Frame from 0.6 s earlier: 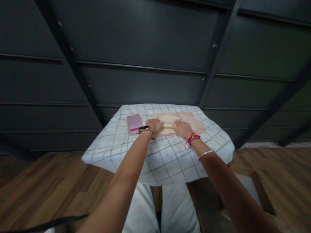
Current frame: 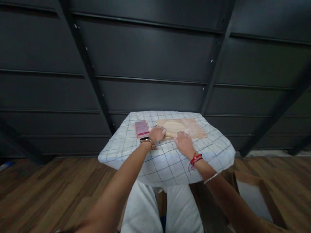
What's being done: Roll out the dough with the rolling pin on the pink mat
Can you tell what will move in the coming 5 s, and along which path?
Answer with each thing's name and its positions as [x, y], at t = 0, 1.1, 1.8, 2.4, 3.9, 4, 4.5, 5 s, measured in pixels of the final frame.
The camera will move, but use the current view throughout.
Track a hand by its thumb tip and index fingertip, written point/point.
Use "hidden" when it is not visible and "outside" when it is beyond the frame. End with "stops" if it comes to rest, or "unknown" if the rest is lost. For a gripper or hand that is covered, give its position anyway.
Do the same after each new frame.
wooden rolling pin: [170, 135] [169, 135] [171, 135] [171, 135] [173, 136] [172, 136] [173, 140] [173, 128]
left hand: [165, 130]/[164, 132] [163, 132]/[164, 131] [169, 132]/[168, 128] [172, 131]/[170, 129] [176, 139]/[175, 131] [177, 141]/[175, 132] [177, 147]/[175, 137] [174, 128]/[171, 122]
right hand: [175, 137]/[178, 137] [175, 143]/[175, 135] [184, 141]/[180, 136] [185, 137]/[184, 134] [188, 139]/[186, 134] [188, 139]/[186, 134] [188, 139]/[186, 137] [186, 124]/[183, 122]

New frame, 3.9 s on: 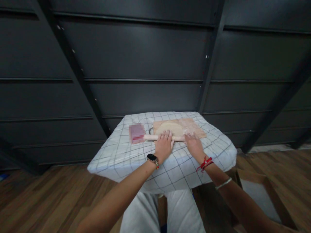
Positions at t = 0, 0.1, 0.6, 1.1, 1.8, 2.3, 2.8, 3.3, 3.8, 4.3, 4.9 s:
wooden rolling pin: [170, 138] [169, 138] [170, 142] [169, 129] [169, 125] [167, 126] [167, 126] [167, 126] [168, 128] [168, 128] [168, 123]
left hand: [173, 141]/[171, 132] [174, 143]/[172, 133] [175, 150]/[172, 139] [170, 129]/[167, 122] [165, 121]/[165, 119] [165, 122]/[164, 123] [162, 122]/[160, 124] [162, 122]/[160, 125] [162, 125]/[163, 120] [166, 129]/[162, 120] [162, 116]/[160, 115]
right hand: [186, 140]/[183, 135] [186, 139]/[184, 135] [187, 140]/[184, 138] [183, 124]/[180, 122] [173, 123]/[172, 120] [175, 141]/[174, 139] [177, 139]/[176, 142] [186, 135]/[184, 136] [170, 116]/[168, 117] [172, 119]/[170, 121] [174, 119]/[173, 119]

